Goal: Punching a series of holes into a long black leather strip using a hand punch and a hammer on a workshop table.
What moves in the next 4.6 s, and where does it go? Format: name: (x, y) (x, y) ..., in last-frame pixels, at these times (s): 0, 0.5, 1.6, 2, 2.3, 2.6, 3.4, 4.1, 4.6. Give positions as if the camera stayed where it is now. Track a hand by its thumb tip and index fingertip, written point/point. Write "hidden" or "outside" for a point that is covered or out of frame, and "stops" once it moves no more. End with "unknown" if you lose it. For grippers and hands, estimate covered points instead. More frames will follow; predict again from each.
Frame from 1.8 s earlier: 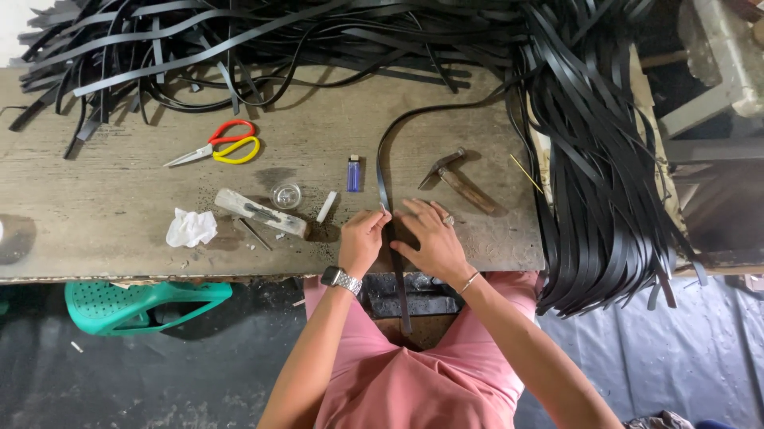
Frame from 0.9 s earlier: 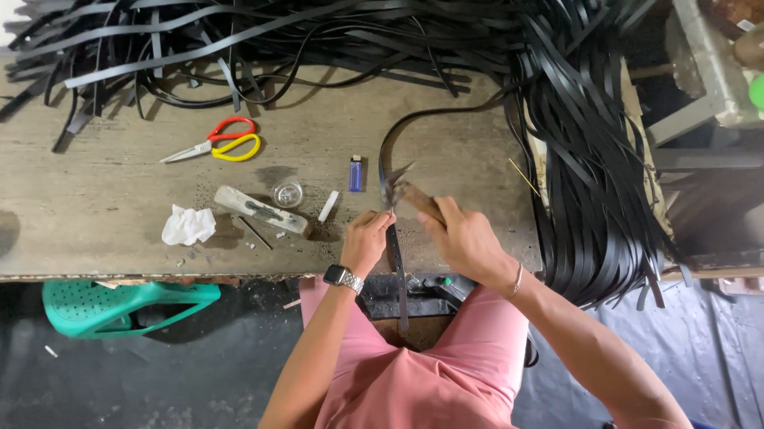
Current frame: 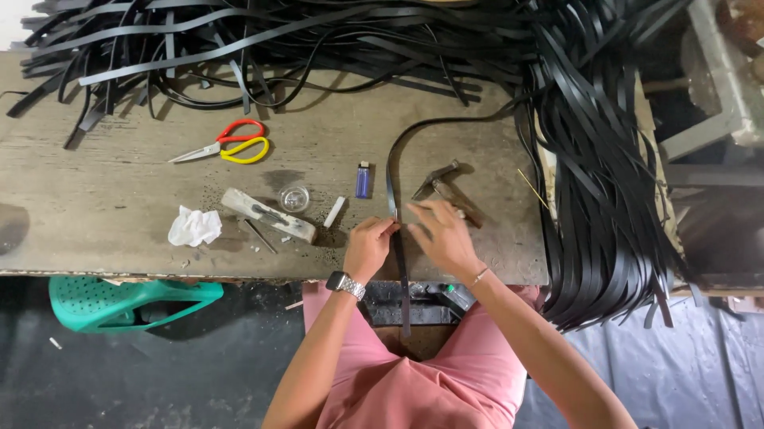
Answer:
wooden-handled hammer: (450, 194) (450, 194) (450, 194) (450, 194) (450, 194) (450, 194) (450, 194) (453, 197) (431, 227)
thin metal hole punch: (395, 220) (378, 202) (371, 220) (371, 221) (371, 220) (380, 219) (387, 220) (397, 228) (398, 228)
long black leather strip: (407, 130) (405, 131) (412, 136) (411, 138) (411, 139) (415, 146) stops
left hand: (394, 226)/(396, 227) (386, 209)/(387, 215) (374, 224)/(378, 223) (374, 225)/(378, 223) (376, 225)/(379, 223) (384, 225)/(387, 226) (394, 227)/(394, 229) (397, 235)/(398, 236) (396, 235)/(398, 236)
right hand: (418, 226)/(413, 209) (397, 235)/(399, 217) (396, 245)/(403, 236) (395, 273)/(401, 230) (391, 254)/(395, 222) (393, 265)/(397, 231) (395, 262)/(404, 235) (453, 209)/(466, 208) (436, 248)/(456, 253)

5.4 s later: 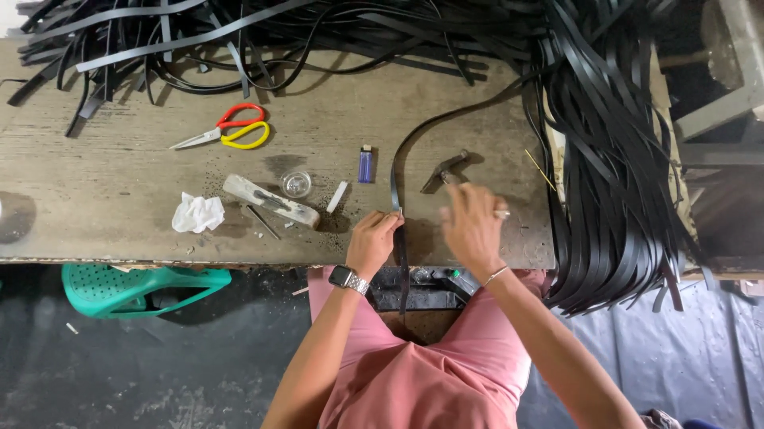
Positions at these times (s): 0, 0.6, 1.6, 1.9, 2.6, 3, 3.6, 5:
wooden-handled hammer: (456, 185) (458, 185) (458, 185) (458, 185) (465, 182) (432, 211) (465, 189) (470, 183)
thin metal hole punch: (400, 212) (383, 204) (391, 206) (390, 206) (399, 213) (401, 214) (400, 215) (385, 197)
long black leather strip: (418, 129) (422, 136) (426, 133) (427, 133) (431, 130) (429, 134) stops
left hand: (398, 220)/(400, 222) (389, 209)/(391, 213) (396, 213)/(397, 216) (396, 213)/(397, 215) (396, 218)/(400, 221) (397, 220)/(402, 220) (396, 218)/(399, 222) (392, 202)/(397, 203)
right hand: (445, 211)/(448, 191) (396, 244)/(405, 219) (397, 246)/(400, 216) (397, 245)/(403, 218) (463, 195)/(476, 190) (433, 230)/(446, 226) (460, 202)/(474, 192) (399, 235)/(407, 213)

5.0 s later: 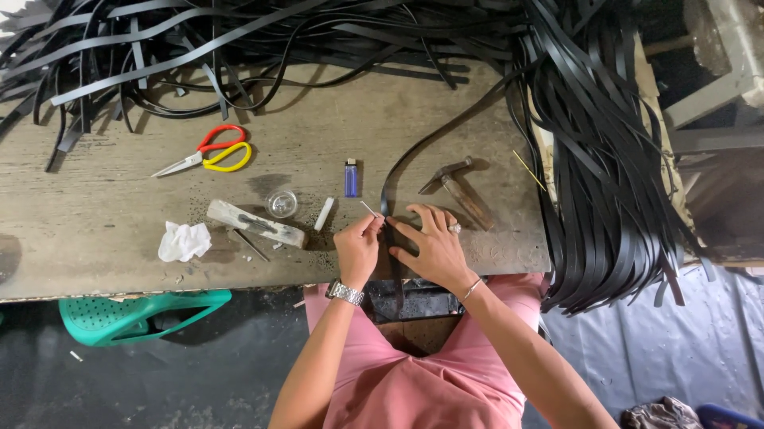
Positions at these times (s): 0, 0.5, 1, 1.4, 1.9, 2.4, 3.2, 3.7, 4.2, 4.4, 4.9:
wooden-handled hammer: (458, 192) (458, 192) (447, 198) (430, 211) (446, 193) stops
thin metal hole punch: (372, 212) (381, 217) (384, 223) (384, 222) (386, 229) (348, 214) (345, 247) (349, 295) (367, 310) (348, 303) (345, 309)
left hand: (380, 216)/(385, 218) (381, 223)/(385, 224) (382, 225)/(388, 226) (383, 225)/(390, 226) (383, 225)/(388, 225) (357, 214)/(366, 218) (346, 248)/(358, 252) (363, 275)/(368, 266) (377, 291)/(384, 301) (357, 295)/(370, 308) (361, 300)/(377, 303)
right hand: (390, 250)/(397, 226) (396, 245)/(398, 217) (441, 217)/(454, 212) (424, 240)/(435, 230) (449, 212)/(458, 202) (384, 242)/(388, 219) (415, 307)/(402, 296) (399, 296)/(396, 273) (403, 304)/(402, 302) (414, 286)/(410, 269) (377, 305)/(362, 273)

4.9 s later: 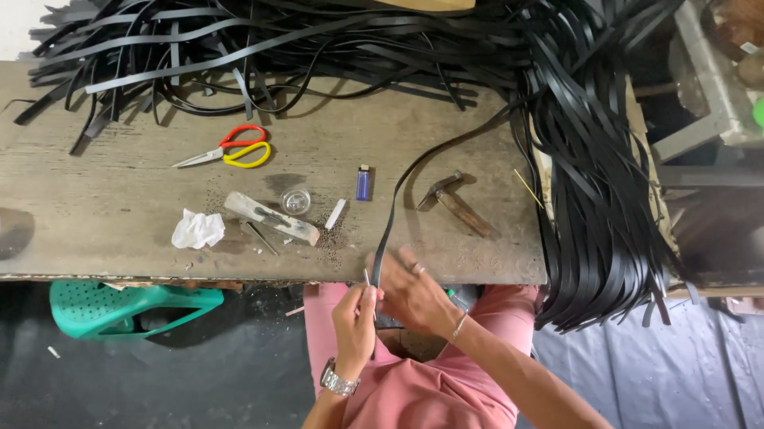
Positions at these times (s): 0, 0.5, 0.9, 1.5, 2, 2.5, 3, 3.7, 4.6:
thin metal hole punch: (368, 281) (374, 285) (380, 259) (387, 227) stops
long black leather strip: (420, 160) (425, 169) (426, 166) (485, 153) (461, 259) (476, 255) (596, 316) hidden hidden
left hand: (371, 291)/(384, 297) (376, 294)/(387, 299) (405, 298)/(405, 314) (401, 237)/(394, 218) (461, 262)/(463, 254) (420, 258)/(410, 241) (232, 241)/(216, 254) (419, 203)/(430, 195) (510, 278)/(515, 276)
right hand: (383, 301)/(372, 268) (357, 299)/(354, 276) (423, 256)/(405, 242) (478, 279)/(465, 259) (642, 342)/(626, 326) (743, 338)/(747, 339) (749, 318)/(716, 319) (516, 206)/(527, 188) (583, 284)/(598, 282)

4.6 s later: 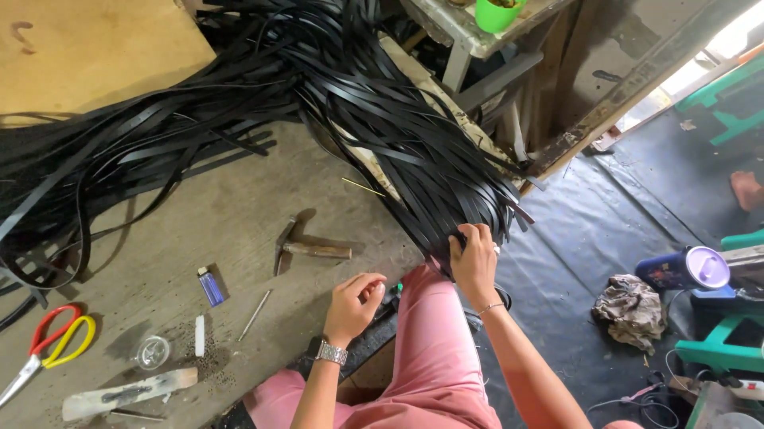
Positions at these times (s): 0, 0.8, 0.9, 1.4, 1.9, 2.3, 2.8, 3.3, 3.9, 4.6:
thin metal hole punch: (254, 315) (254, 315) (254, 315) (254, 315) (254, 315) (254, 315) (260, 292) (244, 323) (245, 331) (244, 331)
long black leather strip: hidden (412, 247) (403, 240) (197, 252) (212, 248) (202, 230) (197, 217) (194, 231) (191, 218) (186, 222)
left hand: (382, 286)/(386, 281) (409, 302)/(413, 306) (398, 304)/(405, 308) (324, 347)/(327, 348) (321, 354)/(325, 347) (259, 329)/(260, 325) (263, 307)/(258, 314) (245, 330)/(247, 319) (233, 333)/(245, 320) (244, 334)/(237, 317)
right hand: (453, 239)/(461, 230) (416, 244)/(411, 246) (409, 234)/(400, 236) (216, 271)/(198, 266) (283, 311)/(263, 297) (281, 329)/(264, 308) (275, 318)/(261, 292) (276, 323)/(266, 312) (283, 343)/(261, 307) (283, 343)/(260, 309)

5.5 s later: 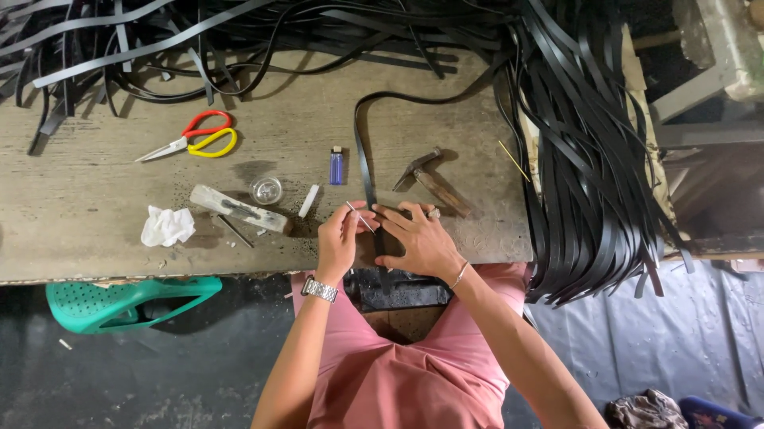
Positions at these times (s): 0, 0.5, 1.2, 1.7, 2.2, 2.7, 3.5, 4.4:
wooden-handled hammer: (432, 185) (432, 185) (432, 185) (418, 218) (407, 225) (438, 183) (438, 183) (412, 209)
thin metal hole punch: (361, 217) (362, 214) (373, 223) (379, 223) (382, 227) (374, 225) (360, 214) (374, 219)
left hand: (352, 211)/(364, 204) (355, 208)/(365, 208) (372, 222)/(377, 234) (378, 225)/(382, 235) (379, 227)/(383, 235) (379, 224)/(380, 230) (359, 211)/(368, 216) (374, 223)/(378, 225)
right hand: (374, 260)/(381, 223) (373, 260)/(383, 225) (411, 211)/(417, 188) (415, 240)/(430, 235) (403, 248)/(422, 239) (413, 213)/(410, 192) (370, 249)/(374, 219) (410, 227)/(420, 219)

